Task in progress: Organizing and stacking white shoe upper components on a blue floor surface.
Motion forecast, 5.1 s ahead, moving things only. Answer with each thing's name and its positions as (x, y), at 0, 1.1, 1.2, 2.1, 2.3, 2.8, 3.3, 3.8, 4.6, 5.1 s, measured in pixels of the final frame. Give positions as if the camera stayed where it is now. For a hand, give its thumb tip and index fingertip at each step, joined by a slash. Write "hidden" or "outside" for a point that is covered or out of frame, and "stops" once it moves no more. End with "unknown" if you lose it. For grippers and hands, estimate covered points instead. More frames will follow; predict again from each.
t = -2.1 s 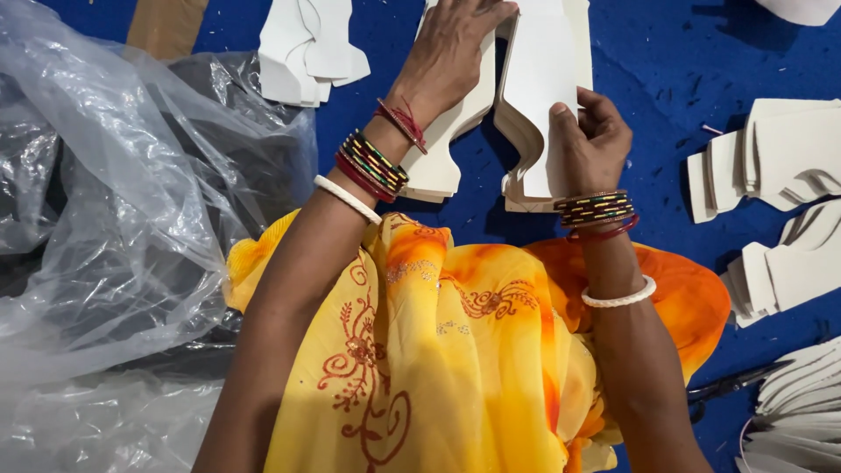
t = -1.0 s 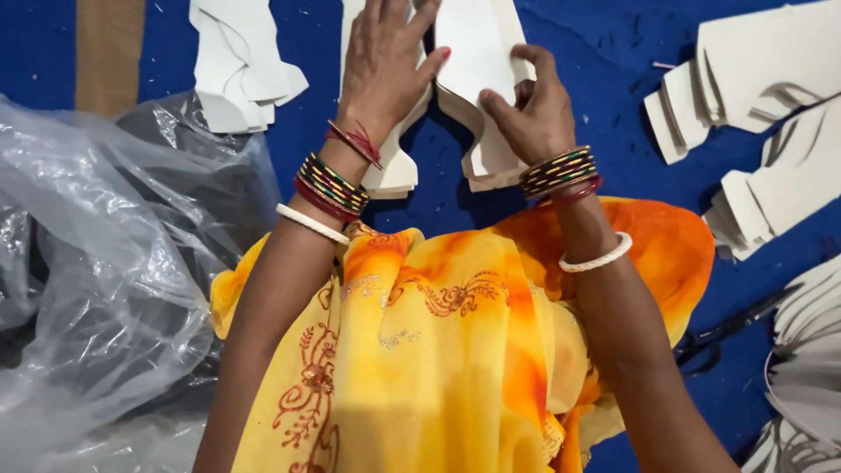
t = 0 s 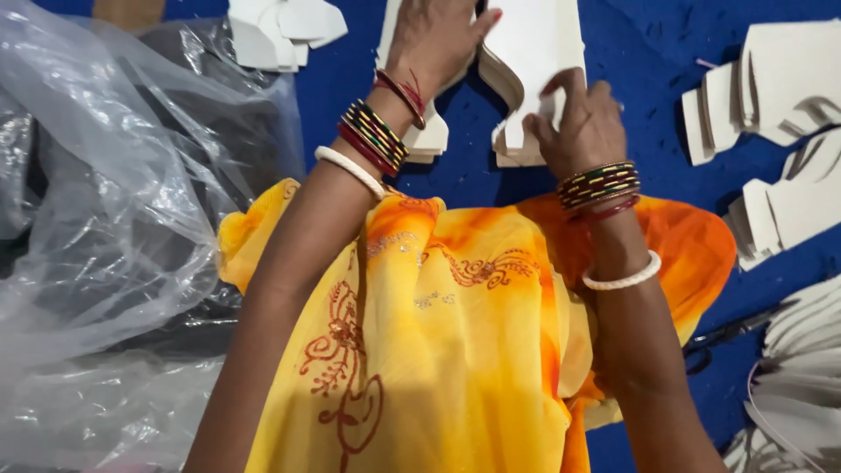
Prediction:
white shoe side panel: (528, 50) outside stops
white shoe side panel: (310, 18) outside outside (418, 5) (438, 33) (451, 25) (448, 26) (456, 24) (460, 25) (465, 25)
right hand: (530, 118)/(550, 86) (493, 59)/outside (493, 58)/outside (493, 44)/outside (492, 45)/outside (491, 45)/outside (499, 47)/outside (503, 49)/outside stops

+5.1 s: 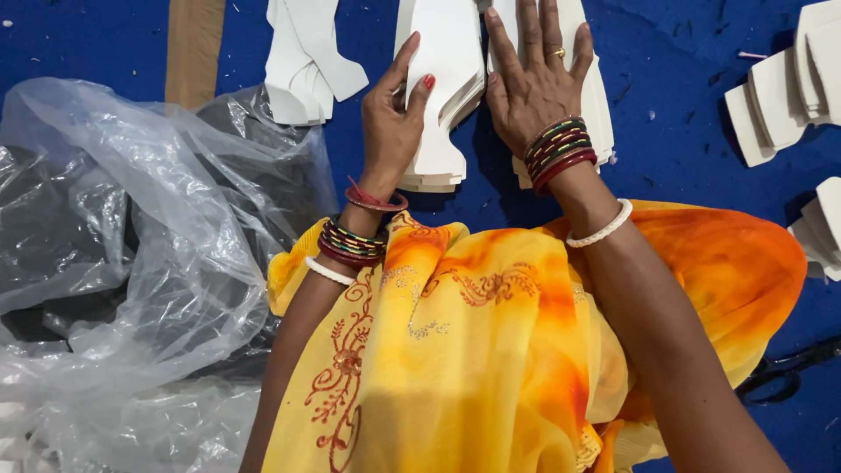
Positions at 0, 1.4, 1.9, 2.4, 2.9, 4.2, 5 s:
white shoe side panel: (447, 63) (447, 91) (438, 103) (509, 32) (509, 32) (509, 32) hidden
cream U-shaped shoe upper: (827, 63) (827, 63) (827, 63) (827, 63) (827, 63) outside (491, 32)
left hand: (435, 85)/(418, 37) (444, 144)/(433, 89) (433, 154)/(427, 136) (436, 132)/(414, 130) (515, 105)/(483, 36) (476, 70)/(462, 17) (414, 99)/(385, 47)

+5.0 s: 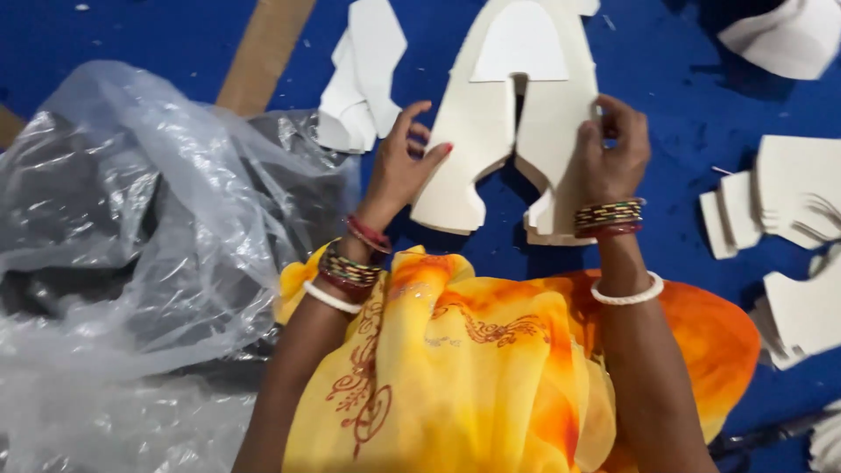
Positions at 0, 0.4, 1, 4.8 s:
cream U-shaped shoe upper: (526, 112) (482, 84) stops
white shoe side panel: (376, 59) (389, 50) (388, 44) (553, 128)
left hand: (445, 150)/(430, 105) (401, 87)/(351, 58) (386, 70)/(392, 45) (488, 87)/(510, 75)
right hand: (587, 122)/(599, 101) (607, 127)/(627, 101) (597, 123)/(607, 102) (578, 134)/(587, 118)

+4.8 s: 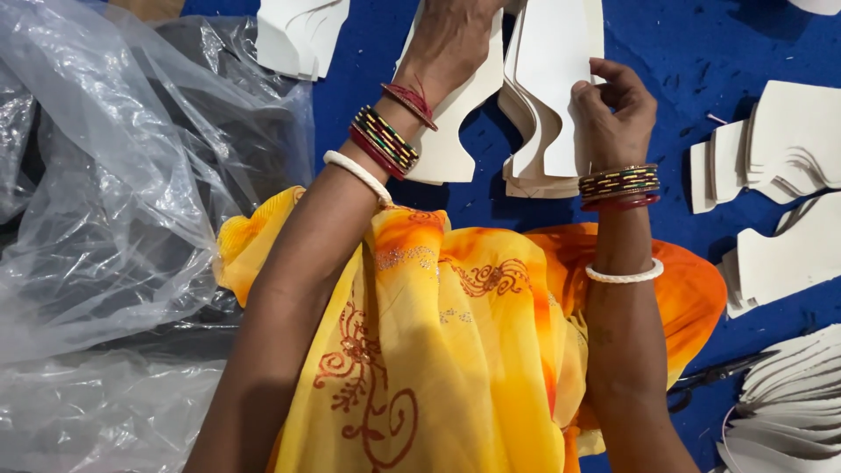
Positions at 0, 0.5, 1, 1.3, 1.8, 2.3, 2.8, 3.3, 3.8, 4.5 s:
white shoe side panel: (552, 72) (553, 66) (553, 72) (550, 76) (598, 21) stops
white shoe side panel: (313, 26) (313, 26) (313, 26) (313, 26) (313, 26) (313, 26) (313, 26) outside outside outside
right hand: (581, 84)/(592, 64) (570, 90)/(603, 53) (562, 132)/(552, 112) (560, 129)/(550, 117) (521, 77)/(568, 7) (521, 86)/(587, 21) (529, 83)/(600, 25) (530, 87)/(600, 27) (531, 84)/(600, 26) (526, 80)/(596, 23)

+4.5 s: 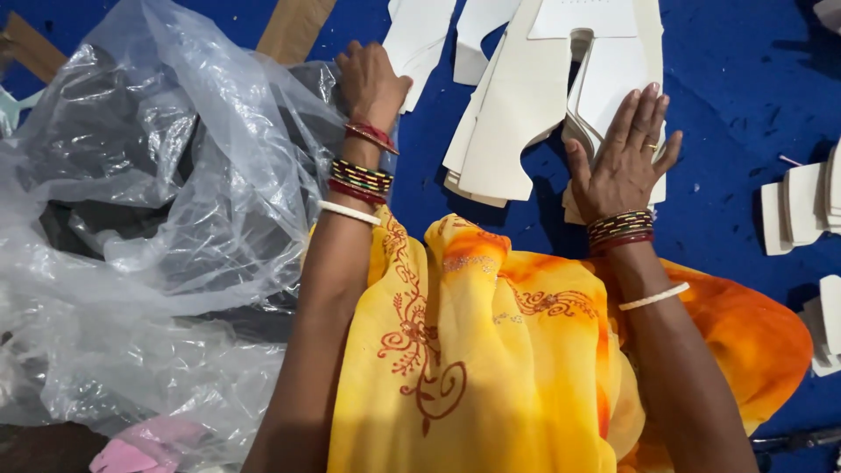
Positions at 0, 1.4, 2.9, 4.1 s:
white shoe side panel: (418, 39) hidden (492, 96) (480, 34)
right hand: (569, 139)/(637, 92) (573, 58)/(532, 21) (546, 164)/(552, 142) (547, 174)/(548, 158)

